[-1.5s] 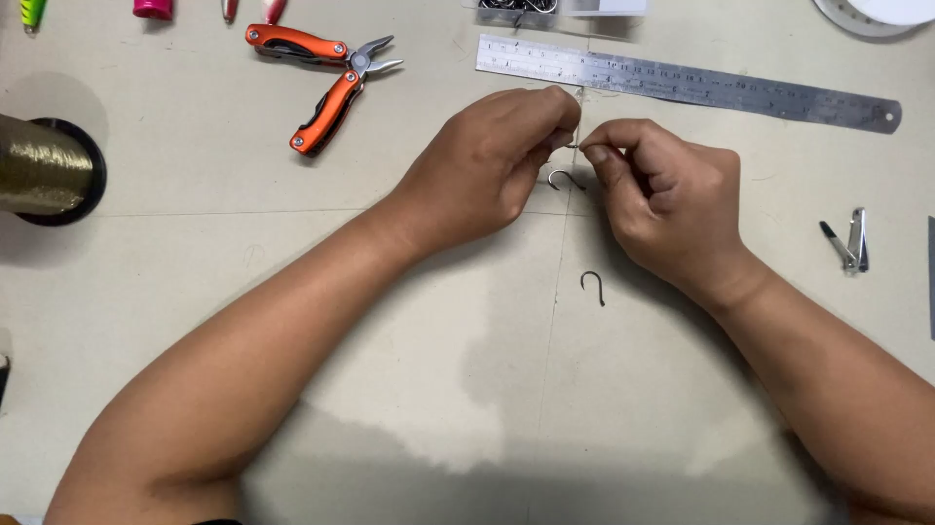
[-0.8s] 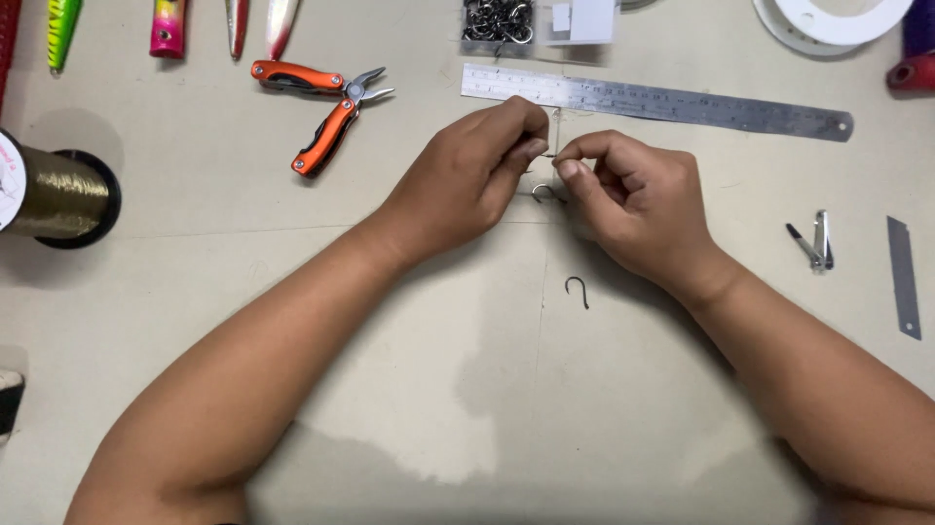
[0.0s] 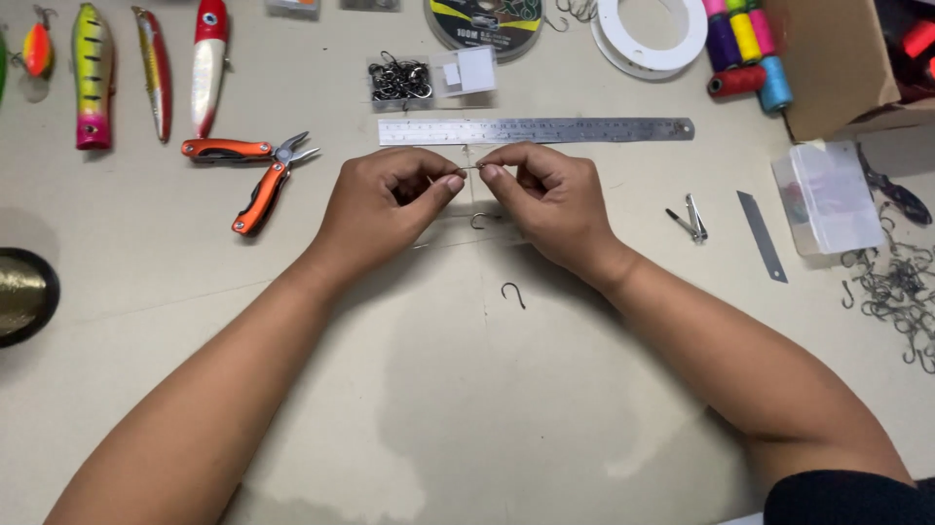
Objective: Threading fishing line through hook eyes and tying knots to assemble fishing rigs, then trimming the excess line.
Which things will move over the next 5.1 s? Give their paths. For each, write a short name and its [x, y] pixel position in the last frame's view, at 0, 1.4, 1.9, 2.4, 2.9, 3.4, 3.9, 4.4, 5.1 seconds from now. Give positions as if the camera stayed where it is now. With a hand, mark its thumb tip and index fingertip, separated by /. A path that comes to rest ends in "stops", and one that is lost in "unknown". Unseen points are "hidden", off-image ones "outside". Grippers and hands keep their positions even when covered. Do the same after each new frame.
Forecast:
metal nail clipper: [691, 222] [691, 222] [691, 222] [691, 222] [691, 222] [657, 176] [473, 131] [471, 147] [464, 155]
fishing line rig with tied hooks: [476, 193] [464, 195] [463, 197] [466, 194] [468, 197] [468, 208] [459, 200] stops
left hand: [452, 177]/[457, 169] [438, 179]/[441, 182] [438, 179]/[441, 182] [445, 177]/[435, 180] [431, 159]/[434, 153] [430, 170]/[449, 165] [421, 161]/[436, 158] stops
right hand: [491, 169]/[484, 170] [480, 173]/[472, 172] [481, 170]/[472, 173] [481, 176]/[482, 179] [660, 180]/[658, 155] [655, 179]/[648, 160] [479, 149]/[480, 97] [482, 166]/[479, 112] [476, 177]/[470, 118]

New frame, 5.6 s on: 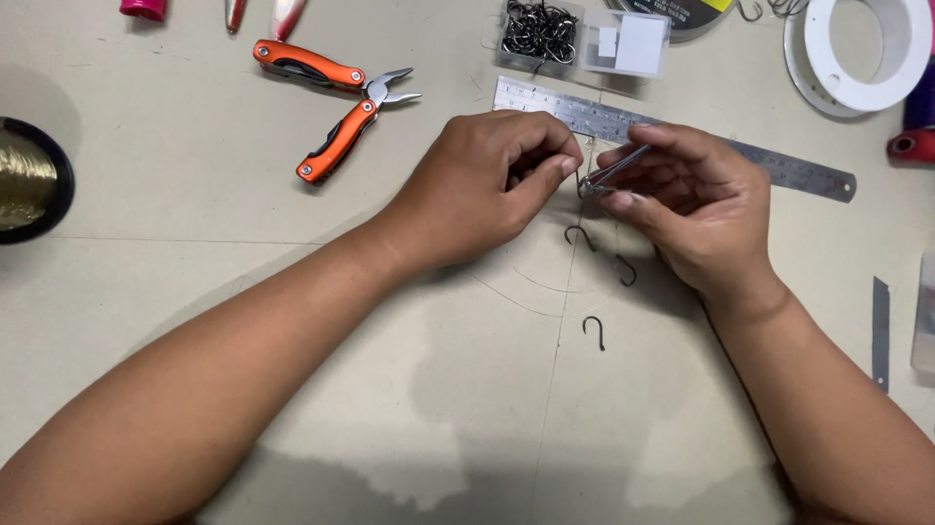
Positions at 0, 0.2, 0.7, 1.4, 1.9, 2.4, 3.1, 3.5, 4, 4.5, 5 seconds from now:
metal nail clipper: [612, 172] [612, 176] [608, 185] [606, 193] [605, 195] [768, 164] [876, 314] [876, 314] hidden hidden hidden
fishing line rig with tied hooks: [583, 220] [582, 221] [580, 221] [579, 221] [577, 218] [584, 219] [601, 230] [636, 233] [732, 217] [797, 251] [732, 240]
left hand: [569, 162]/[566, 170] [568, 161]/[569, 170] [564, 164]/[568, 171] [564, 165]/[573, 166] [561, 165]/[571, 166] [561, 156]/[570, 161] [575, 162]/[581, 159] [561, 151]/[572, 145] [637, 161]/[643, 160] [713, 243]/[706, 246] [655, 208]/[639, 196]
right hand: [611, 202]/[634, 135] [609, 206]/[634, 144] [605, 205]/[627, 162] [604, 208]/[624, 187] [598, 208]/[624, 195] [729, 173]/[762, 98] [650, 259]/[654, 221] [701, 237]/[689, 227] [894, 234]/[858, 229] outside [823, 237]/[812, 223]

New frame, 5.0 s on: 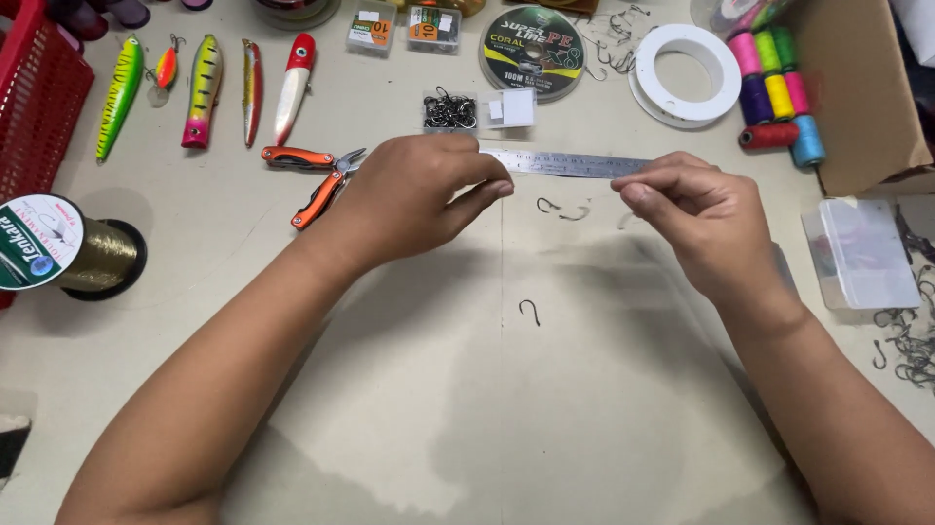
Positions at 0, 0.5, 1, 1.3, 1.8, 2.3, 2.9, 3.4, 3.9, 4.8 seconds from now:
fishing line rig with tied hooks: [567, 203] [557, 171] [535, 187] [538, 199] [546, 204] [554, 179] [543, 193] [549, 184] [567, 236] [522, 178]
left hand: [504, 189]/[499, 186] [483, 164]/[492, 161] [491, 172]/[495, 166] [478, 165]/[487, 162] [499, 182]/[508, 181] [498, 152]/[499, 155] [467, 169]/[470, 166] [459, 170]/[462, 167] [455, 201]/[459, 195] [433, 155]/[442, 146]
right hand: [626, 190]/[619, 183] [619, 175]/[616, 167] [587, 196]/[583, 192] [594, 195]/[587, 194] [585, 196]/[580, 193] [592, 194]/[588, 193] [611, 180]/[606, 177] [609, 185]/[607, 182] [640, 220]/[632, 221] [551, 165]/[542, 157]

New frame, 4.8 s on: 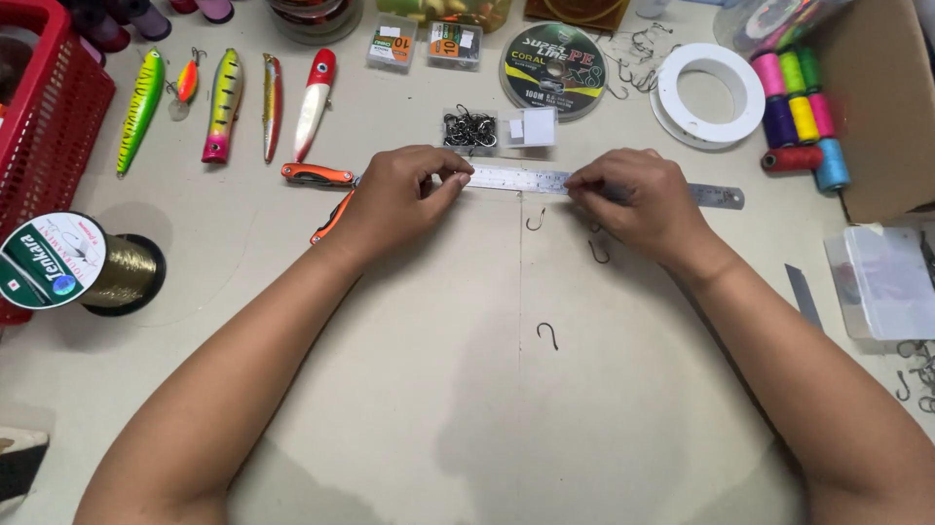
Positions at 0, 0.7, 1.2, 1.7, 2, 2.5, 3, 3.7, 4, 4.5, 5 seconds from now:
fishing line rig with tied hooks: [548, 204] [530, 190] [527, 192] [528, 191] [527, 190] [528, 192] [567, 233] [524, 275] [525, 271] [512, 270] [511, 269]
orange folding pliers: [330, 190] [311, 172] stops
left hand: [459, 180]/[469, 171] [434, 162]/[440, 155] [432, 165]/[436, 161] [433, 164]/[437, 160] [436, 163]/[437, 159] [436, 158]/[439, 156] [531, 236]/[537, 238] [524, 215]/[533, 220] [522, 215]/[528, 218] [511, 208]/[515, 208] [502, 212]/[509, 212]
right hand: [577, 191]/[569, 182] [561, 175]/[549, 171] [562, 175]/[549, 172] [562, 175]/[550, 171] [562, 176]/[551, 171] [569, 178]/[557, 174] [570, 243]/[549, 150] [549, 237]/[517, 218] [541, 223]/[514, 236] [533, 215]/[503, 229] [528, 226]/[514, 239]

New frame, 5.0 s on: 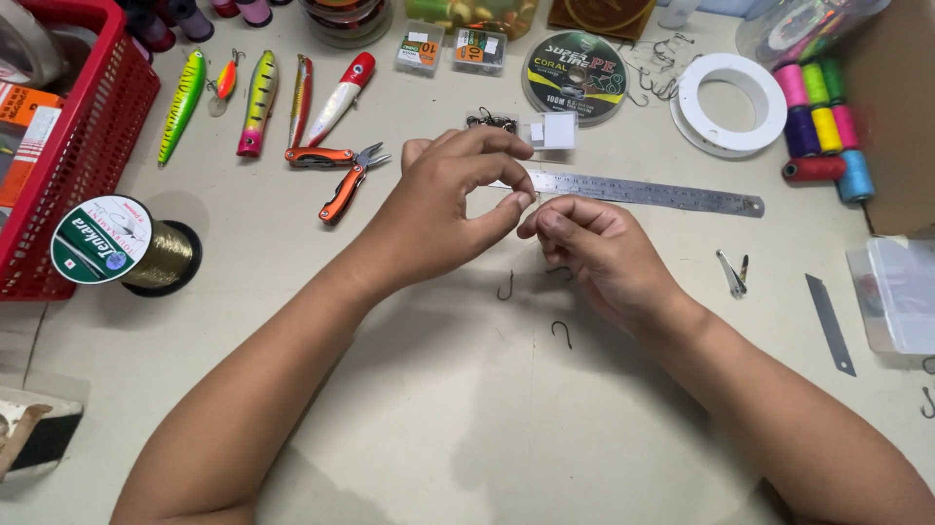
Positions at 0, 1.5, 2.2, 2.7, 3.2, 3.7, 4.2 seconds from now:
fishing line rig with tied hooks: [526, 260] [527, 274] [579, 284] [695, 295] [605, 275] [587, 253] [552, 239]
Tenkara spool of gold fishing line: [129, 248] [129, 248] [158, 252] [129, 251] [138, 259] stops
left hand: [520, 202]/[526, 203] [522, 211]/[515, 210] [160, 291]/[129, 250] [141, 286]/[88, 272] [496, 238]/[506, 199] [588, 200]/[594, 208] [551, 194]/[553, 206]
right hand: [544, 219]/[530, 231] [540, 227]/[533, 229] [663, 218]/[667, 207] [792, 214]/[796, 210] [626, 216]/[619, 215] [605, 181]/[591, 181] [607, 202]/[601, 198]

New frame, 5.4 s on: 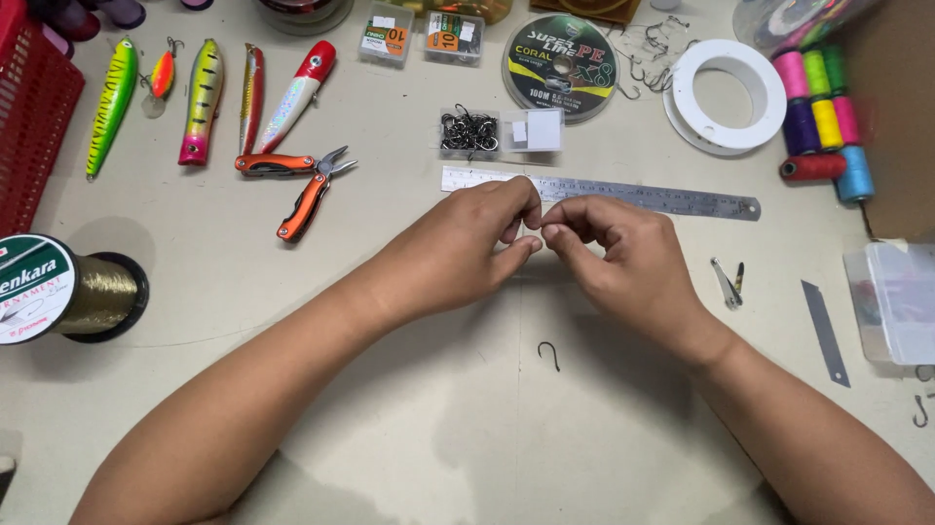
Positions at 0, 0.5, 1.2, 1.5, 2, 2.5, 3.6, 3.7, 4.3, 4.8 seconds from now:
fishing line rig with tied hooks: [538, 230] [525, 224] [536, 217] [534, 206] [528, 216] [538, 213] [534, 236] [531, 244] [553, 220] [547, 224]
left hand: [526, 240]/[529, 227] [535, 230]/[552, 218] [537, 218]/[547, 215] [543, 205]/[553, 193] [548, 188]/[558, 184] [555, 203]/[569, 204] [558, 222]/[567, 232] [569, 230]/[578, 240] [546, 225]/[545, 219] [536, 219]/[543, 214]
right hand: [553, 228]/[544, 220] [554, 227]/[542, 221] [570, 199]/[560, 199] [574, 216]/[567, 188] [590, 226]/[598, 175] [569, 218]/[564, 190] [568, 205]/[556, 201] [571, 202]/[559, 198] [575, 201]/[563, 197] [562, 231]/[569, 176]

